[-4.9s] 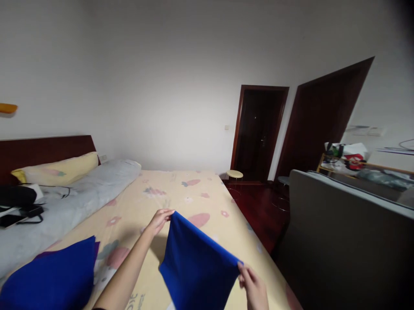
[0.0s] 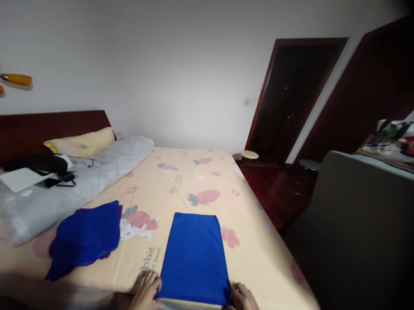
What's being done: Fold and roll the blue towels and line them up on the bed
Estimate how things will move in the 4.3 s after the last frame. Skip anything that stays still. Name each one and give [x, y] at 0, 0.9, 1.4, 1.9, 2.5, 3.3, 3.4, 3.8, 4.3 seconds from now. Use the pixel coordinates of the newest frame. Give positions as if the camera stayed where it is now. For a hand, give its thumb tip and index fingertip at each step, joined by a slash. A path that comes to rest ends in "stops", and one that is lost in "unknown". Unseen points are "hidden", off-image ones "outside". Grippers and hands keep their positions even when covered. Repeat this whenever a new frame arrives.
blue towel: [195, 256] [195, 256] [196, 247] stops

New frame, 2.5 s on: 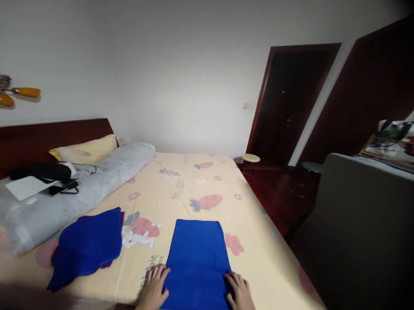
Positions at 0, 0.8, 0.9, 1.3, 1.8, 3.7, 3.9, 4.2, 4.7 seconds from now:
left hand: [162, 291]/[171, 271] [167, 270]/[177, 254] [164, 270]/[174, 254] [194, 254]/[197, 237] [179, 255]/[184, 238] unknown
right hand: [227, 293]/[222, 275] [222, 272]/[220, 258] [223, 270]/[221, 257] [204, 255]/[196, 240] [219, 252]/[216, 240] unknown

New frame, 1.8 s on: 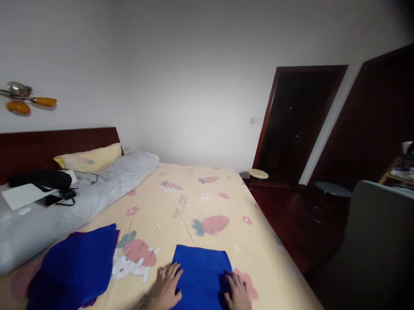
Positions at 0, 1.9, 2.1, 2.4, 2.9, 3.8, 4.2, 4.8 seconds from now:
blue towel: [201, 281] [201, 281] [201, 281] [201, 281] [201, 281] [201, 281] [201, 281] [201, 298]

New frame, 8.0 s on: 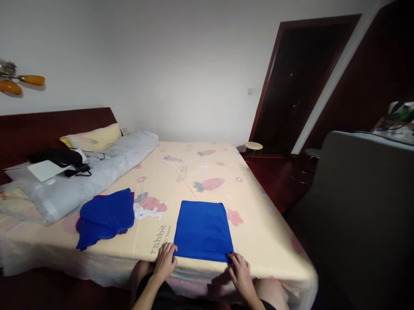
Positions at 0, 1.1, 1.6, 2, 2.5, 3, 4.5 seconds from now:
left hand: [171, 259]/[177, 253] [172, 248]/[176, 242] [198, 252]/[202, 244] [180, 247]/[182, 246] [184, 255]/[188, 243] [173, 252]/[181, 250] [197, 259]/[204, 241]
right hand: [230, 265]/[227, 256] [232, 254]/[229, 249] [208, 254]/[203, 250] [231, 258]/[228, 252] [228, 262]/[221, 248] [234, 260]/[227, 253] [215, 258]/[207, 244]

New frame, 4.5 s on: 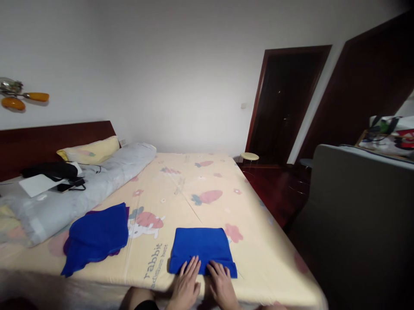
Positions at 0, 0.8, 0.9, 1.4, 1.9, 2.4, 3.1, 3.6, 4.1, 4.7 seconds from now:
blue towel: [202, 251] [202, 252] [202, 257] [201, 255] [200, 254] [201, 254] [202, 254] [201, 265] [200, 261] [199, 259]
left hand: [195, 283]/[203, 261] [171, 272]/[181, 262] [170, 276]/[178, 269] [170, 263]/[171, 253] [190, 276]/[197, 254] [194, 274]/[197, 254] [169, 272]/[180, 254] [167, 277]/[174, 266] [167, 260]/[170, 250] [184, 272]/[188, 252]
right hand: [214, 282]/[206, 264] [237, 277]/[228, 268] [236, 280]/[230, 273] [234, 263]/[233, 258] [210, 276]/[205, 258] [213, 274]/[210, 256] [236, 274]/[228, 259] [234, 275]/[231, 269] [231, 259]/[231, 252] [217, 273]/[213, 256]

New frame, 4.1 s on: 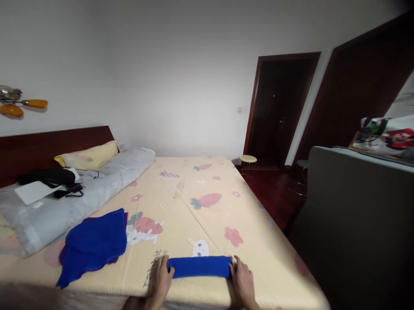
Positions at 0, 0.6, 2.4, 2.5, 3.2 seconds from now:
blue towel: [200, 267] [199, 266] [202, 263] [209, 259] [266, 201]
left hand: [167, 267]/[169, 257] [184, 279]/[188, 258] [202, 291]/[197, 271] [201, 294]/[197, 269] [198, 292]/[198, 268]
right hand: [231, 263]/[232, 257] [217, 279]/[213, 261] [206, 253]/[199, 240] [216, 243]/[209, 233] [271, 203]/[264, 200]

